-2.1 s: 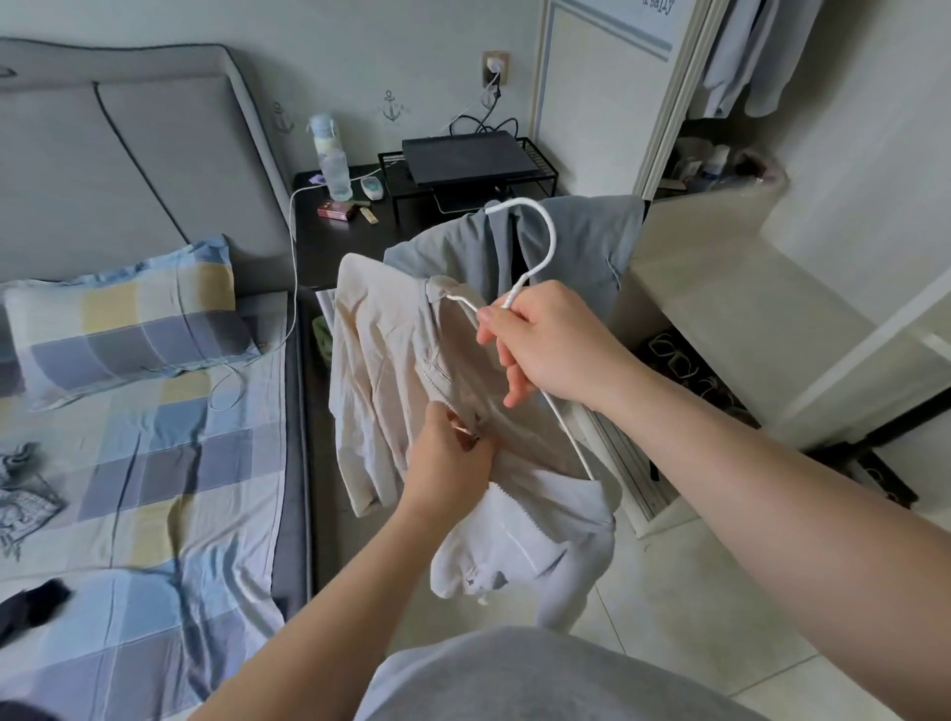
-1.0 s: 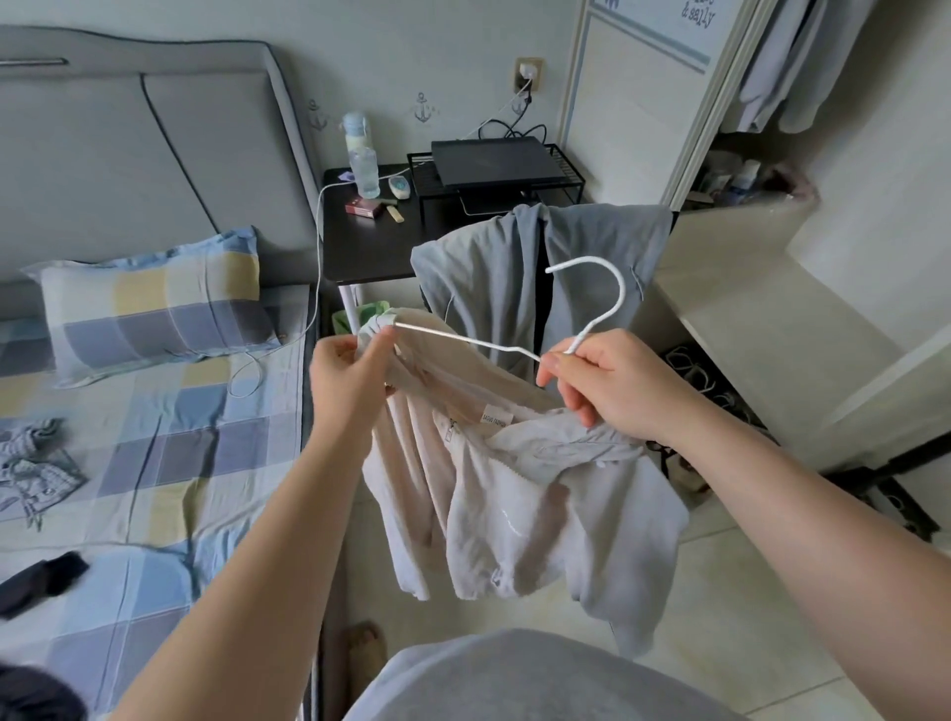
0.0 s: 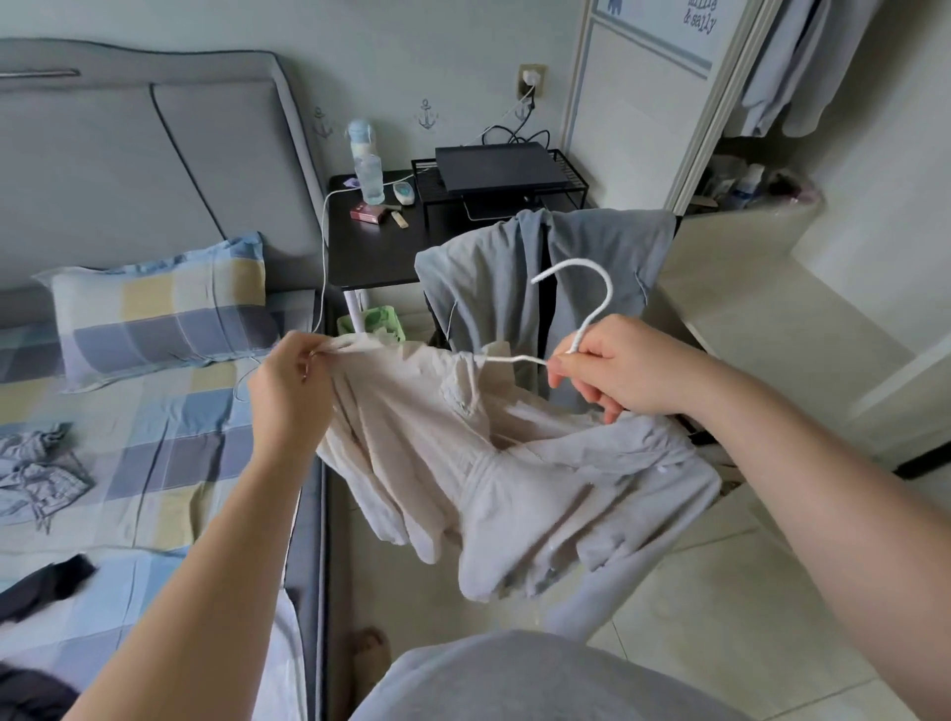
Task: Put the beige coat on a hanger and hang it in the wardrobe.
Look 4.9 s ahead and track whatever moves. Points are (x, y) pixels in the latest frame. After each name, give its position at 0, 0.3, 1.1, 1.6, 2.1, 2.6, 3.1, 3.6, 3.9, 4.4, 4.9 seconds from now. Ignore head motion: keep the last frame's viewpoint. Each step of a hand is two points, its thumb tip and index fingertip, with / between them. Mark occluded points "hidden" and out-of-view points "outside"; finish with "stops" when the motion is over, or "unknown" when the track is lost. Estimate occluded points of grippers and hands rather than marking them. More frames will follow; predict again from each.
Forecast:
beige coat: (498, 468) (484, 470) (476, 468) (484, 459) (554, 478) (686, 493) (809, 339) (818, 218) (854, 127) outside outside
white wire hanger: (562, 361) (539, 359) (480, 318) (494, 309) (658, 325) (848, 327) outside outside outside outside outside
left hand: (318, 357)/(335, 352) (378, 369)/(381, 334) (376, 349)/(389, 359) (385, 345)/(395, 344) (515, 336)/(532, 341) (681, 355)/(694, 334) (773, 254)/(790, 246) (844, 85)/(864, 66) (924, 22)/outside outside outside
right hand: (552, 355)/(559, 386) (530, 353)/(536, 385) (617, 391)/(620, 397) (652, 337)/(630, 340) (732, 422)/(729, 433) (903, 477)/(886, 472) (933, 251)/(921, 231) (937, 11)/(938, 8) outside outside outside

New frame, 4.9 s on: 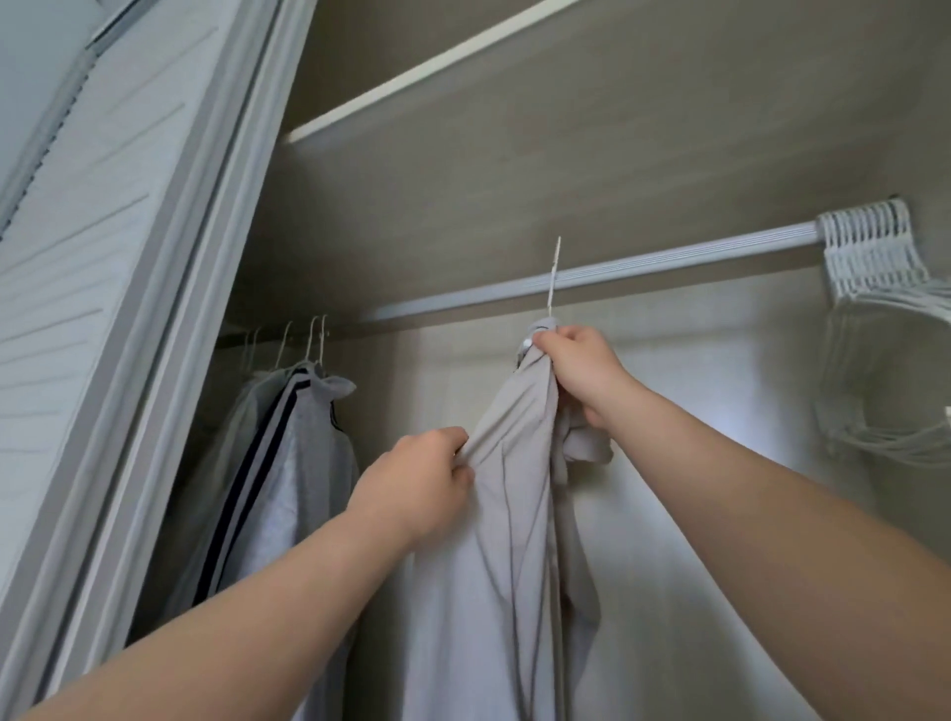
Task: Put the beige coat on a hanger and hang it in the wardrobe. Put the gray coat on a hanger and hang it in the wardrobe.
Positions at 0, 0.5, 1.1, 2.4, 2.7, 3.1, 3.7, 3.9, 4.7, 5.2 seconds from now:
beige coat: (505, 535) (490, 570) (438, 591) (327, 706) (327, 706) hidden hidden hidden hidden hidden
white wire hanger: (550, 312) (518, 358) (407, 364) (265, 381) (265, 381) hidden hidden hidden hidden hidden
left hand: (464, 466)/(448, 476) (440, 514)/(424, 516) (392, 587)/(364, 531) outside/(124, 693) unknown
right hand: (533, 341)/(534, 354) (499, 395)/(519, 389) (396, 402)/(407, 419) (239, 538)/(250, 487) unknown

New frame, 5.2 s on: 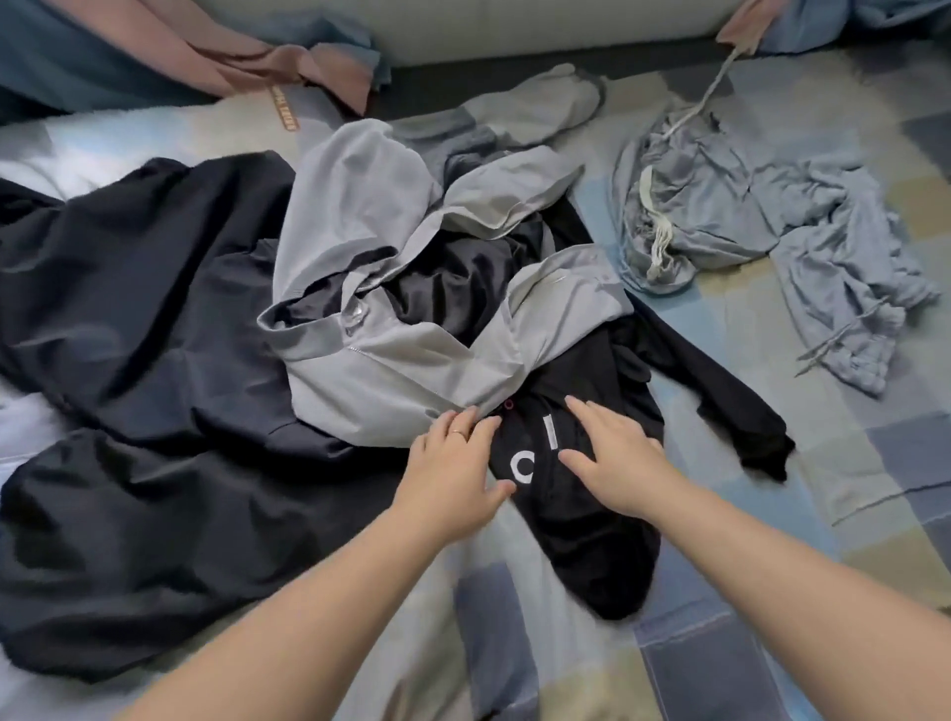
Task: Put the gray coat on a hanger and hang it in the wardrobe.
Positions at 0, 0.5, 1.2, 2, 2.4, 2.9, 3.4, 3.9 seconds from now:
gray coat with dark lining: (438, 282) (407, 307) (467, 343) hidden hidden hidden hidden hidden
left hand: (513, 476)/(494, 409) (519, 366)/(518, 345) (525, 499)/(539, 484) unknown
right hand: (561, 447)/(570, 392) (578, 300)/(559, 248) (658, 429)/(663, 438) unknown

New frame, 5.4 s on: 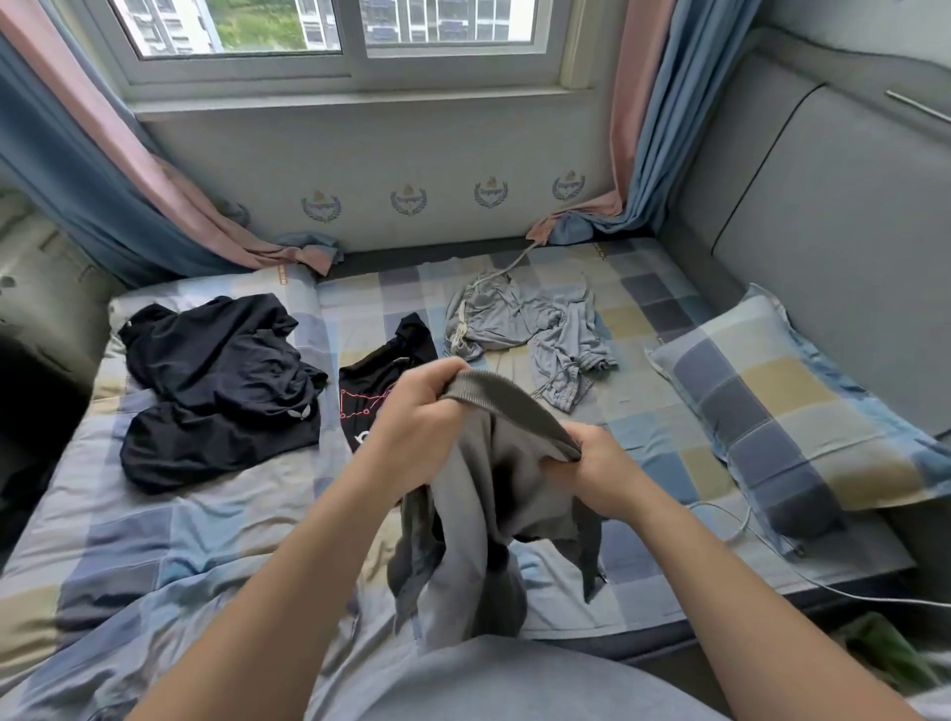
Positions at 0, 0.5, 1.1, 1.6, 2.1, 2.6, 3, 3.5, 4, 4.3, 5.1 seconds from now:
gray coat with dark lining: (475, 513) (455, 529) (513, 549) (472, 575) (461, 568) (483, 568) (508, 533) (495, 376) (465, 364) (471, 398) (545, 451)
left hand: (474, 401)/(480, 405) (440, 381)/(451, 391) (606, 544)/(556, 482) (468, 431)/(480, 456) (449, 368)/(467, 379) (501, 460)/(495, 464) (544, 390)/(530, 408) outside/(513, 65) outside (400, 78)/(444, 100) (526, 382)/(520, 386)
right hand: (542, 466)/(537, 464) (578, 470)/(563, 484) (575, 399)/(572, 379) (595, 398)/(562, 377) (479, 517)/(486, 500) (558, 374)/(557, 390) (568, 255)/(565, 262) (641, 42)/(651, 41) (496, 322)/(478, 318) (525, 325)/(517, 347) (625, 196)/(591, 214)

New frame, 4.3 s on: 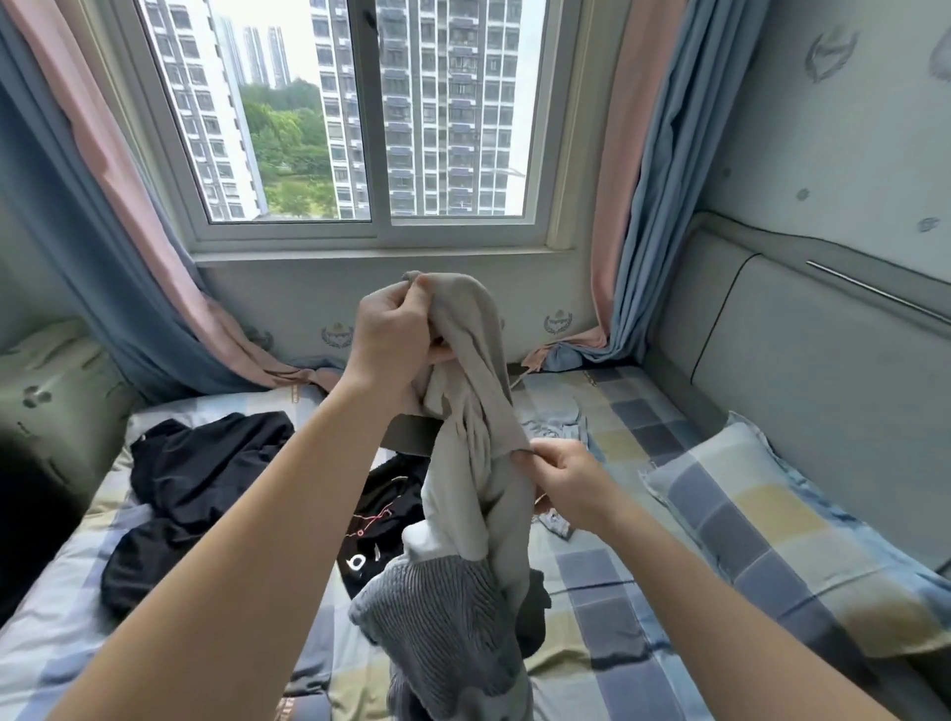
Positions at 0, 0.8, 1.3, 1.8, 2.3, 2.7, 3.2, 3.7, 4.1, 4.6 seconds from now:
gray coat with dark lining: (468, 513) (533, 565) (456, 619) (459, 627) (449, 635) (398, 637) (308, 711) outside hidden hidden
left hand: (426, 278)/(455, 292) (517, 500)/(511, 504) (504, 497)/(490, 507) (413, 572)/(417, 566) (457, 466)/(462, 496) (428, 472)/(429, 500) (332, 532)/(328, 558) outside unknown
right hand: (514, 449)/(509, 468) (586, 354)/(563, 365) (494, 533)/(480, 468) (511, 472)/(498, 479) (527, 540)/(543, 507) (488, 589)/(471, 584) (466, 650)/(431, 648) outside unknown

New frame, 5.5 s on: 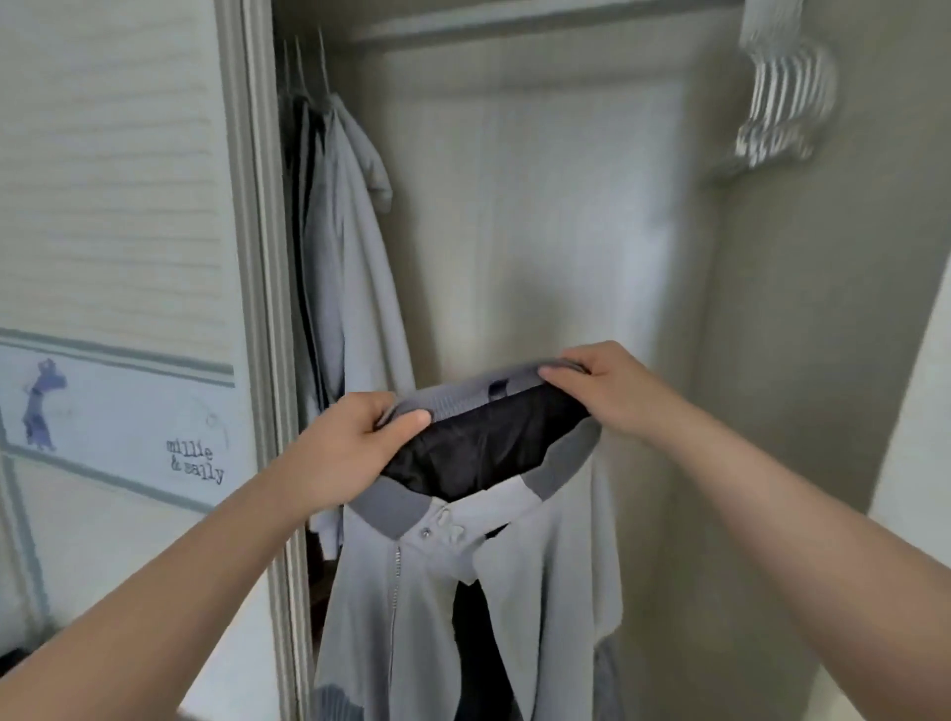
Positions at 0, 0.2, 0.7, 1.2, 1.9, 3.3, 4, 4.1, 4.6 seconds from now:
gray coat with dark lining: (475, 557) (480, 421) (529, 245) (544, 219) (490, 218) hidden hidden hidden hidden
white wire hanger: hidden hidden hidden (743, 56) (662, 41) hidden hidden hidden hidden
left hand: (428, 407)/(387, 443) (438, 273)/(412, 306) (542, 41)/(524, 69) (548, 37)/(538, 69) outside/(489, 19) unknown
right hand: (540, 368)/(580, 386) (549, 261)/(575, 278) (632, 87)/(624, 102) (753, 39)/(762, 15) (707, 13)/(710, 1) unknown

